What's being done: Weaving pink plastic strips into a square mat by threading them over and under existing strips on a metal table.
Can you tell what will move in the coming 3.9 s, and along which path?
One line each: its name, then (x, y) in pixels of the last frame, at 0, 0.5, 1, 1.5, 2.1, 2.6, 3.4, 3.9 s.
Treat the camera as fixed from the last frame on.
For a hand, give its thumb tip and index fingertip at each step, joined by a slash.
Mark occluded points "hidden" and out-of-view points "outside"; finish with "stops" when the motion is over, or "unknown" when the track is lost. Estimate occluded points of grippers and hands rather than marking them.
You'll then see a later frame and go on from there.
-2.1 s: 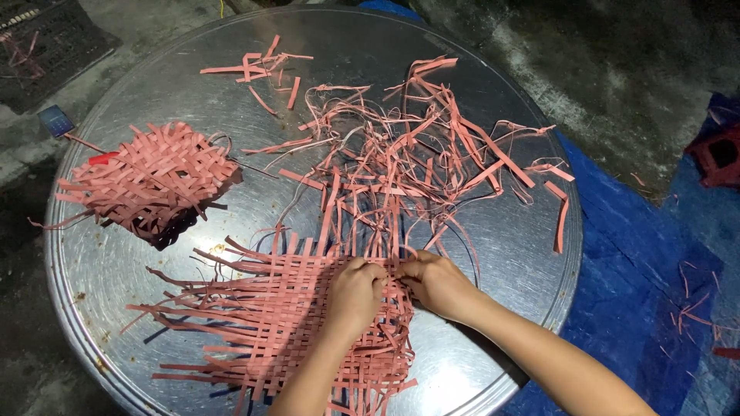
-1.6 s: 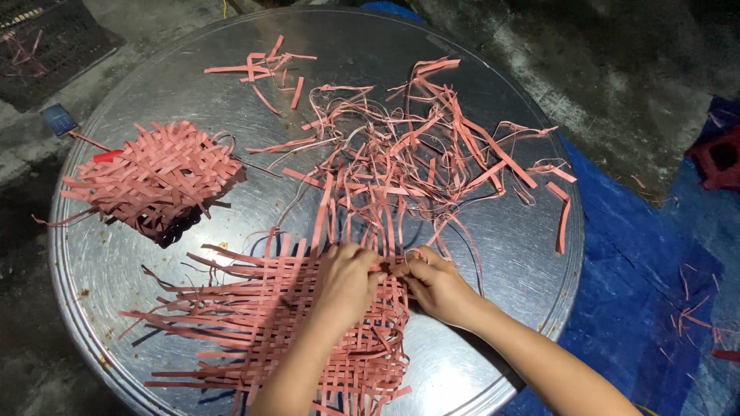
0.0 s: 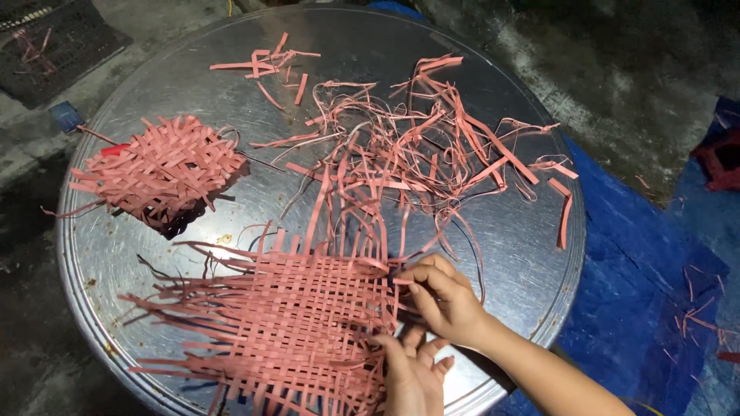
flat pink woven mat: (310, 325) (295, 311) (295, 301) (295, 300) (297, 301) stops
left hand: (373, 341)/(417, 316) (364, 318)/(367, 302) (366, 318)/(375, 302) (370, 320)/(378, 303) (374, 325)/(378, 307) (377, 320)/(390, 307) stops
right hand: (412, 285)/(399, 277) (401, 310)/(390, 304) (392, 308)/(380, 294) (397, 305)/(404, 312) (372, 316)/(390, 316) (389, 319)/(390, 321) (389, 322)/(390, 325) (379, 315)/(391, 321)

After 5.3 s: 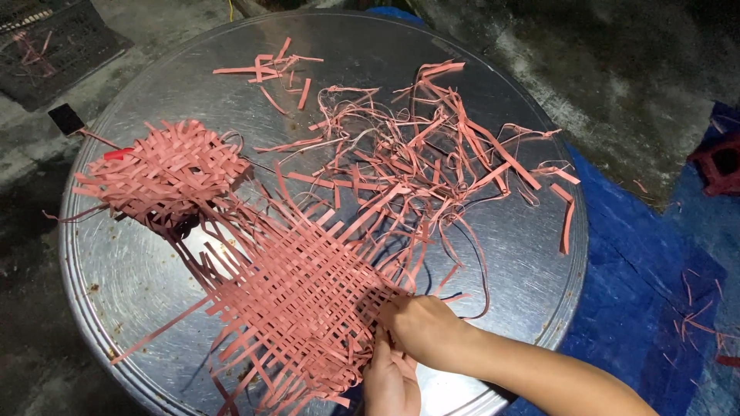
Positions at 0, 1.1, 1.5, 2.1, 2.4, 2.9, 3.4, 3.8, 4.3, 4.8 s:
right hand: (394, 330)/(397, 324) (366, 315)/(374, 312) (374, 316)/(368, 312) (373, 315)/(377, 311) (396, 339)/(387, 310) (383, 319)/(398, 319) (364, 314)/(356, 297) (368, 313)/(366, 307) (369, 300)/(368, 304) (364, 289)/(362, 289)

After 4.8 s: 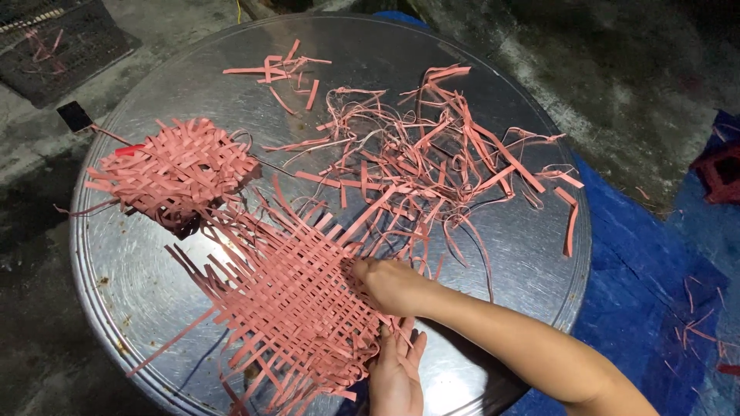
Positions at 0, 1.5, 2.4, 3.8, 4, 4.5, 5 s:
flat pink woven mat: (302, 302) (310, 289) (360, 294) (356, 312) stops
left hand: (379, 329)/(394, 316) (304, 385)/(322, 347) (391, 315)/(410, 289) (423, 313)/(418, 286) (423, 312)/(411, 303) (424, 313)/(420, 280) (423, 313)/(422, 277)
right hand: (369, 288)/(368, 288) (403, 350)/(398, 341) (452, 295)/(440, 283) (436, 286)/(417, 280) (418, 286)/(412, 282) (417, 269)/(407, 262) (429, 269)/(424, 269)

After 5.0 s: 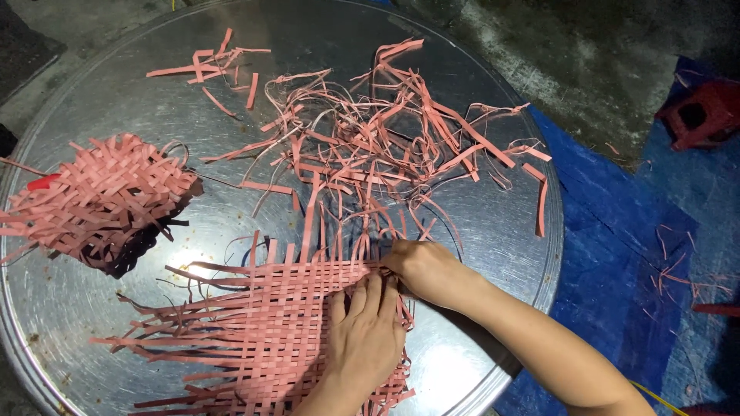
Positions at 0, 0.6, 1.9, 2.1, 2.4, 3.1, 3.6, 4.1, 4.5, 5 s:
right hand: (398, 272)/(392, 273) (402, 270)/(395, 272) (390, 266)/(388, 265) (397, 269)/(398, 265) (397, 272)/(396, 270) (389, 274)/(396, 268) (394, 274)/(406, 273) (387, 274)/(404, 278) stops

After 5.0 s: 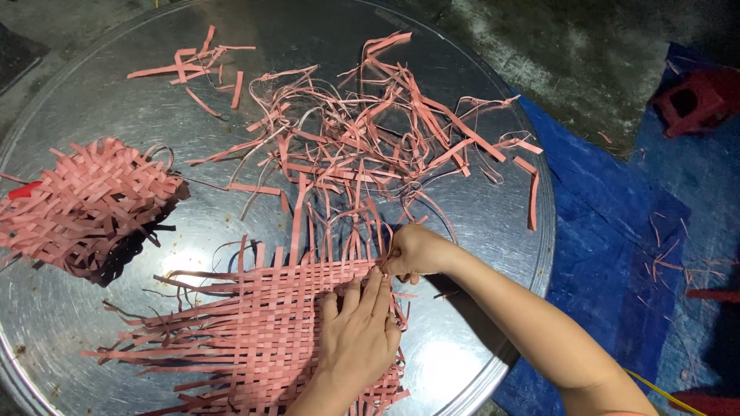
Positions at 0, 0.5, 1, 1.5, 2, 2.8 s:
right hand: (384, 272)/(399, 278) (413, 246)/(406, 239) (406, 252)/(407, 249) (414, 259)/(413, 249) (413, 281)/(400, 277) (374, 258)/(372, 262)

